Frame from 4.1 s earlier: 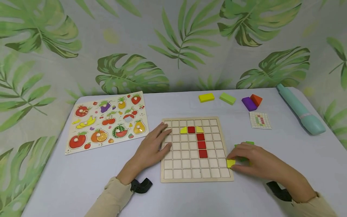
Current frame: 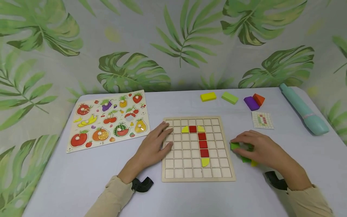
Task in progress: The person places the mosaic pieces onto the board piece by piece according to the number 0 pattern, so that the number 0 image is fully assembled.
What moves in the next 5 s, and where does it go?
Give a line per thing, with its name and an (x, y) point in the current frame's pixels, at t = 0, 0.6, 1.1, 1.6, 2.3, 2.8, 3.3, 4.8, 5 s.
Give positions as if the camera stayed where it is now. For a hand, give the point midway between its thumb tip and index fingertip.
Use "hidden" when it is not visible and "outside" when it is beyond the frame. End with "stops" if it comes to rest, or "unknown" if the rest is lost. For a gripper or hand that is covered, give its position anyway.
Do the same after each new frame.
green square tile: (235, 146) (214, 153) (201, 159) (197, 162) stops
yellow quarter-circle tile: (255, 163) (255, 163) (255, 163) (255, 163) (255, 163) (255, 163) (255, 162) (239, 162) (230, 159)
right hand: (233, 148) (214, 154) (201, 160) (196, 164) (212, 160) (239, 158) (254, 164) (239, 164) (231, 161)

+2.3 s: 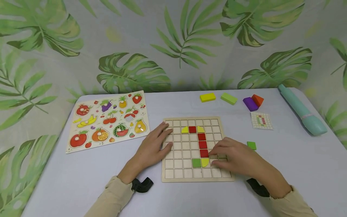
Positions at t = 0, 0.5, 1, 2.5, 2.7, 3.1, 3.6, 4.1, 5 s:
yellow quarter-circle tile: (254, 162) (254, 162) (255, 162) (239, 162) (230, 159) (212, 156) (194, 157) (187, 163) (188, 162)
right hand: (212, 160) (239, 158) (254, 164) (239, 164) (230, 161) (213, 158) (195, 159) (187, 163) (189, 163)

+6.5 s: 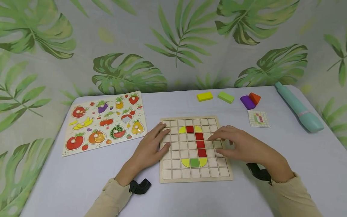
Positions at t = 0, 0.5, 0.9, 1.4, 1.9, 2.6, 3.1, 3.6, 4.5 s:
green square tile: (239, 153) (239, 152) (239, 148) (236, 142) (223, 139) (193, 148) (186, 152) stops
right hand: (215, 146) (233, 146) (238, 148) (236, 143) (223, 141) (193, 149) (187, 153) (186, 155) (207, 143)

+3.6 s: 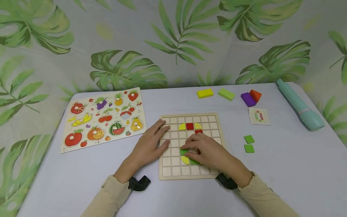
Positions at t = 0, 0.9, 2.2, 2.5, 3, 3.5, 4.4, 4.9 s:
green square tile: (249, 139) (249, 139) (249, 140) (246, 138) (235, 133) (213, 131) (183, 142) (183, 143)
right hand: (185, 152) (206, 141) (249, 138) (247, 138) (235, 134) (214, 132) (187, 145) (205, 141)

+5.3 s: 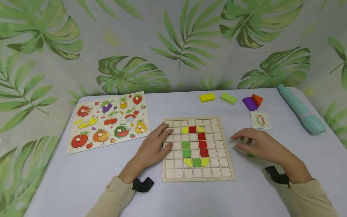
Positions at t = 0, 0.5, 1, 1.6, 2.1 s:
green square tile: (251, 152) (251, 152) (245, 148) (215, 136) (192, 138)
right hand: (234, 143) (248, 152) (243, 149) (213, 137) (190, 138)

